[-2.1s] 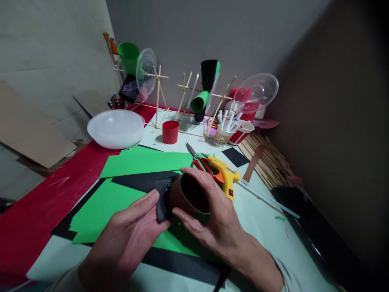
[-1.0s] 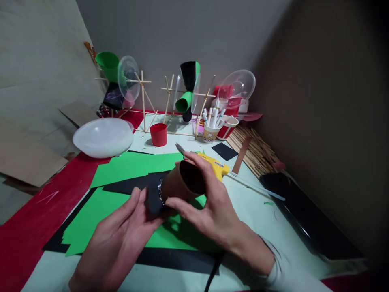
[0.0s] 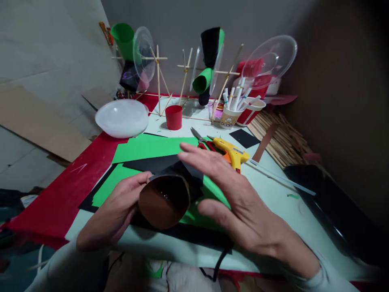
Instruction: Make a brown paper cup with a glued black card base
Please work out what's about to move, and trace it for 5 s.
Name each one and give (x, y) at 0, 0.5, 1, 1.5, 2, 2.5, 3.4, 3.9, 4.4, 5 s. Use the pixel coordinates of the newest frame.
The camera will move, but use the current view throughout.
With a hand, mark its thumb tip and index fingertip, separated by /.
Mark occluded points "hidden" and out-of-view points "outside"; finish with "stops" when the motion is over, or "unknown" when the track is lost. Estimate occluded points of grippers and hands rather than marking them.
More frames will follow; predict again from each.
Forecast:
brown paper cup with black card base: (178, 176) (162, 193) (174, 193) (172, 187) (166, 181) (165, 185) (164, 186) (164, 184) (163, 181) (206, 151)
right hand: (193, 203)/(176, 157) (173, 202)/(164, 167) (180, 196)/(167, 165) (208, 159)/(198, 143) (208, 154)/(202, 141) (209, 154)/(202, 141) (210, 153)/(201, 143) (222, 159)/(217, 169) (237, 147)/(217, 162) (244, 140)/(214, 141)

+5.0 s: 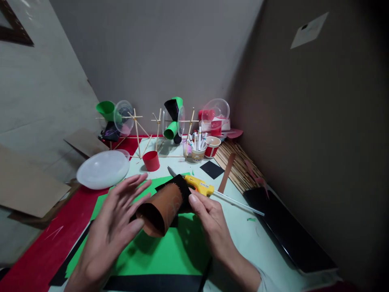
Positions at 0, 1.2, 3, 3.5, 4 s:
brown paper cup with black card base: (163, 207) (158, 208) (180, 212) (181, 213) (180, 216)
left hand: (137, 213)/(135, 181) (156, 217)/(141, 175) (154, 201)/(165, 197) (161, 225)/(164, 204) (162, 228)/(165, 210)
right hand: (189, 193)/(173, 192) (170, 233)/(172, 191) (196, 203)/(183, 196) stops

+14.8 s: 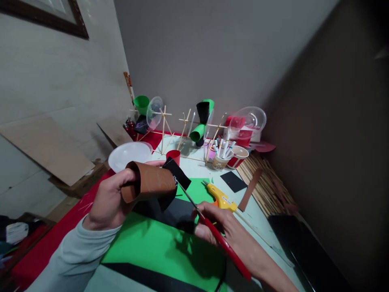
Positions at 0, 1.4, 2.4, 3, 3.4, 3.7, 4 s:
brown paper cup with black card base: (151, 182) (164, 185) hidden (149, 170) (161, 182) (163, 188) (169, 192)
left hand: (145, 173)/(155, 170) (155, 177)/(166, 170) unknown
right hand: (188, 224)/(195, 224) (189, 215)/(195, 218) (192, 221)/(204, 229) (190, 227)/(201, 228) (188, 233)/(200, 235) (190, 227)/(201, 228) (189, 223)/(201, 224)

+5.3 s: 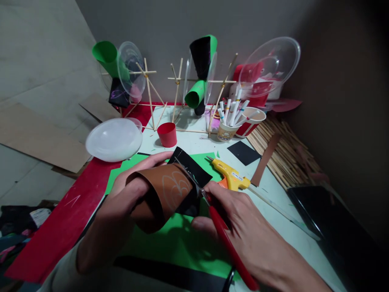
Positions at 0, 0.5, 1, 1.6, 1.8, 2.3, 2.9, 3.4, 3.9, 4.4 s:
brown paper cup with black card base: (162, 193) (161, 194) (159, 195) (157, 198) (155, 201) (144, 207) (123, 204) hidden (137, 249) (179, 216)
red-handled scissors: (214, 213) (215, 215) (217, 216) (218, 218) (221, 222) (228, 230) (228, 243) (253, 251) (272, 209) (238, 181)
left hand: (157, 180)/(170, 152) (156, 179)/(173, 159) (154, 178)/(171, 156) (157, 182)/(169, 161) (155, 184)/(170, 161) (143, 184)/(165, 156) (121, 171)/(160, 155) unknown
right hand: (186, 217)/(204, 211) (190, 212)/(204, 210) (193, 215)/(211, 222) (197, 214)/(215, 224) (193, 225)/(220, 227) (195, 244)/(217, 233) outside/(191, 229) (216, 282)/(204, 224) (213, 225)/(221, 171) (205, 191)/(220, 163)

